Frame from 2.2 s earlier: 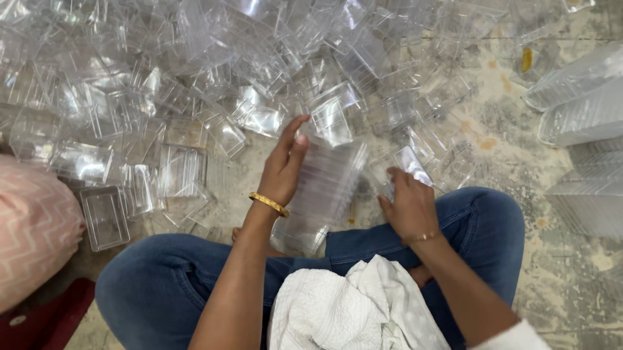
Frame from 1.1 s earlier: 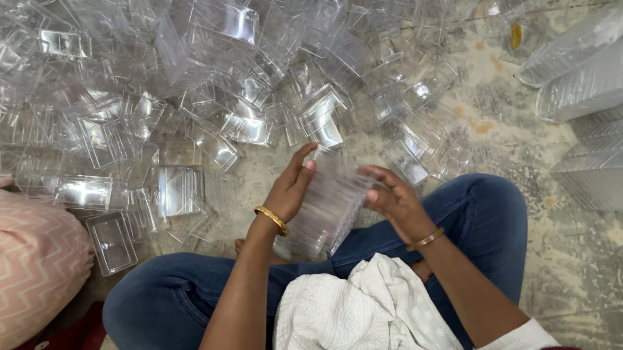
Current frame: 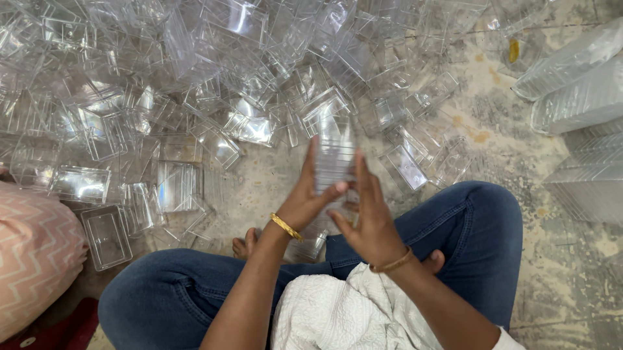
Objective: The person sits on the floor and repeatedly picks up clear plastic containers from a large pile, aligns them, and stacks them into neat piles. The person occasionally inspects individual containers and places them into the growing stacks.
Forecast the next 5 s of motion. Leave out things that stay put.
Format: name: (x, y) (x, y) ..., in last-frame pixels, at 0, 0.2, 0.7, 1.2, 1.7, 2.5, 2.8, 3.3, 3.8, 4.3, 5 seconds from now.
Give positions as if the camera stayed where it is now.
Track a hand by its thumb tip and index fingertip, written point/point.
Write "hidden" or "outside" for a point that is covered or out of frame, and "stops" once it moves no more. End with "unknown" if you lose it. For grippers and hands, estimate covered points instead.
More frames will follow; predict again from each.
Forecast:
stack of clear plastic containers: (334, 160) (325, 159) (345, 189) (346, 190) (561, 159) (596, 164) stops
stack of clear plastic containers: hidden hidden hidden hidden hidden hidden hidden (305, 186) (345, 200) (334, 192) (334, 198)
left hand: (342, 182)/(319, 134) (306, 156)/(310, 131) (317, 159)/(312, 127) (314, 158)/(317, 127) (318, 169)/(314, 143) (296, 105)/(271, 66) (293, 138)/(291, 120) (299, 185)/(284, 186) (337, 192)/(331, 190) (320, 170)/(326, 152) (333, 180)/(327, 150)
right hand: (331, 215)/(363, 154) (349, 201)/(376, 140) (359, 204)/(389, 139) (360, 206)/(393, 140) (585, 170)/(535, 178) (411, 150)/(450, 117) (394, 153)/(403, 120) (393, 142)/(400, 134) (397, 137)/(397, 126) (360, 189)/(352, 178) (354, 185)/(354, 159)

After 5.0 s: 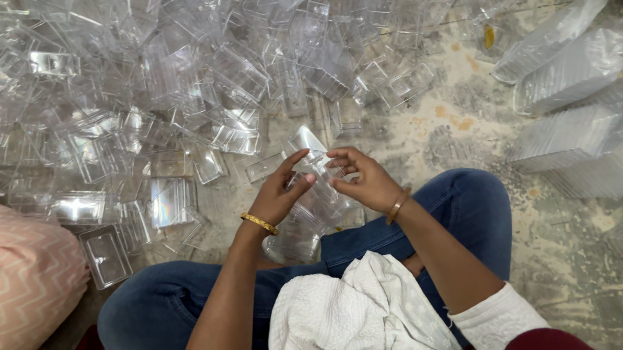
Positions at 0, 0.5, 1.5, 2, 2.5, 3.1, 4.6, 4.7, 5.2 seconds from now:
stack of clear plastic containers: (319, 194) (322, 202) (317, 197) (310, 187) (282, 172) (270, 171) (280, 162) (282, 160) (320, 155)
clear plastic container: hidden hidden hidden hidden hidden hidden (360, 175) (366, 171) (342, 188)
left hand: (315, 177)/(308, 149) (318, 179)/(317, 148) (312, 172)/(307, 145) (304, 172)/(294, 142) (260, 144)/(253, 132) (236, 146)/(231, 138) (242, 140)/(247, 144) (242, 140)/(248, 145) (293, 158)/(288, 162)
right hand: (338, 181)/(336, 155) (337, 176)/(322, 179) (364, 163)/(355, 157) (358, 175)/(356, 150) (359, 175)/(366, 152) (328, 232)/(324, 212) (369, 186)/(356, 164) (365, 186)/(366, 150) (347, 199)/(344, 173)

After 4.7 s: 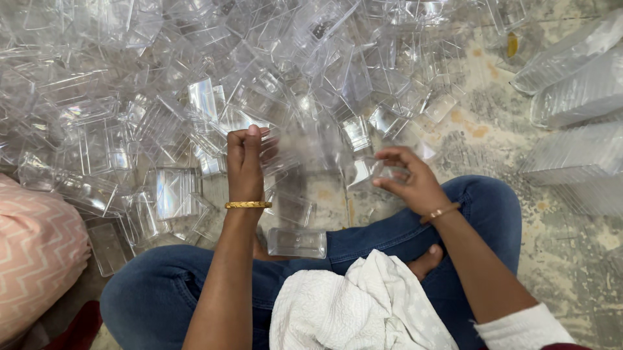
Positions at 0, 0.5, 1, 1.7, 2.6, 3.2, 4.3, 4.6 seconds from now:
stack of clear plastic containers: (292, 153) (332, 152) (329, 167) (413, 146) (347, 186) (376, 166) (347, 185) (336, 208)
clear plastic container: (375, 171) (350, 186) (341, 187) hidden hidden hidden hidden hidden
left hand: (254, 129)/(260, 135) (305, 152)/(298, 155) (311, 158)/(299, 164) (319, 171)/(301, 148) (342, 175)/(326, 164) (284, 221)/(296, 199) (340, 187)/(327, 158) (336, 201)/(336, 161)
right hand: (373, 186)/(377, 150) (354, 198)/(353, 171) (351, 197)/(351, 173) (431, 157)/(427, 157) (354, 209)/(362, 161) (379, 182)/(396, 150) (357, 205)/(362, 168) (348, 225)/(343, 183)

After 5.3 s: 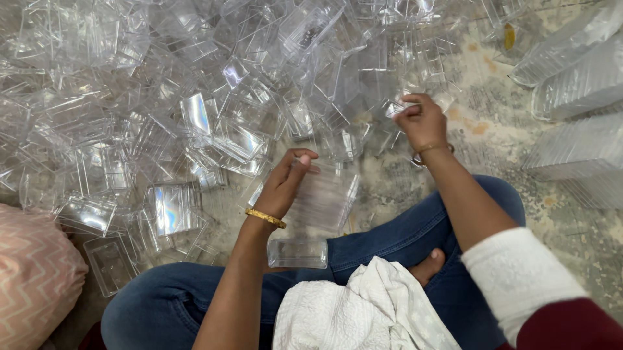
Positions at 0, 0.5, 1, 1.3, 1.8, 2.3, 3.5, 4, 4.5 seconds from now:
stack of clear plastic containers: (321, 194) (334, 214) (335, 231) (333, 224) (318, 195) (272, 158) (282, 160) (286, 160) (288, 161)
left hand: (308, 159)/(317, 158) (327, 175)/(337, 171) (340, 194)/(348, 193) (340, 198)/(340, 180) (332, 190)/(314, 158) (242, 134)/(233, 118) (263, 132)/(251, 117) (268, 132)/(256, 117) (270, 133)/(258, 118)
right hand: (393, 119)/(403, 100) (398, 219)/(393, 192) (398, 247)/(379, 213) (373, 240)/(360, 195) (406, 195)/(401, 176) (320, 264)/(294, 251) (330, 223)/(322, 218) (328, 227)/(323, 222) (333, 223)/(326, 213)

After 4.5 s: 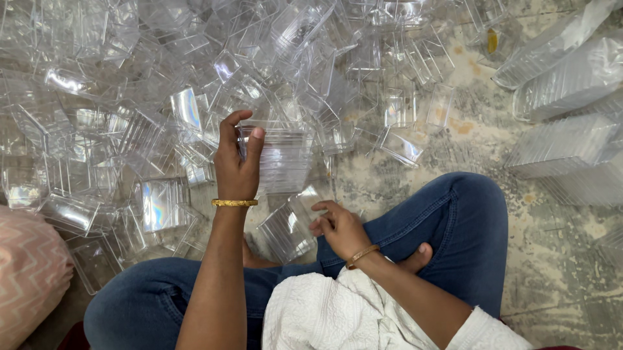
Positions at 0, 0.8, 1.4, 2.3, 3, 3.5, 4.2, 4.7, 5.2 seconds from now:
stack of clear plastic containers: (277, 157) (282, 158) (297, 176) (314, 203) (329, 213) (320, 206) (328, 212) (307, 213) (313, 204)
clear plastic container: (401, 147) (401, 147) (401, 147) (408, 141) (351, 185) hidden hidden hidden hidden
left hand: (260, 128)/(248, 114) (267, 131)/(256, 116) (276, 136)/(281, 131) (311, 161)/(316, 160) (328, 171)/(335, 157) (313, 161)/(315, 151) (322, 179)/(324, 150) (297, 171)/(302, 148) (297, 171)/(300, 147)
right hand: (322, 221)/(315, 211) (312, 242)/(298, 224) (344, 184)/(349, 168) (411, 149)/(420, 132) (364, 187)/(352, 187) (398, 125)/(412, 109) (370, 178)/(352, 162) (402, 146)/(421, 117) (351, 167)/(359, 170)

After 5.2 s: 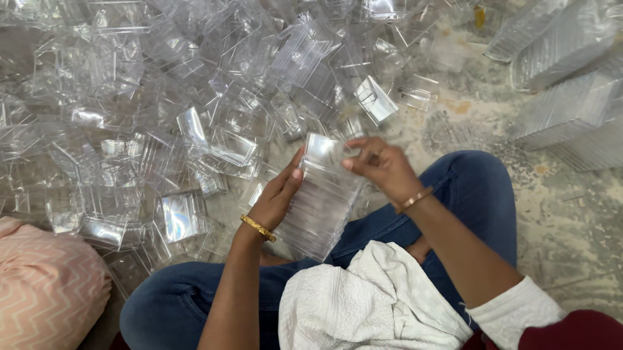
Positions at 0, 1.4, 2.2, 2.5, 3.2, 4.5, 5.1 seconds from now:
stack of clear plastic containers: (319, 199) (300, 218) (269, 157) (263, 153) (229, 148) (310, 195) (307, 152)
left hand: (299, 169)/(301, 147) (305, 192)/(309, 166) (240, 137)/(229, 112) (230, 135)/(217, 113) (181, 148)/(164, 127) (288, 160)/(290, 138) (290, 159)/(275, 129)
right hand: (352, 159)/(361, 162) (341, 191)/(336, 191) (345, 209)/(336, 197) (341, 215)/(331, 205) (302, 186)/(298, 181) (355, 176)/(347, 161) (322, 209)/(331, 163)

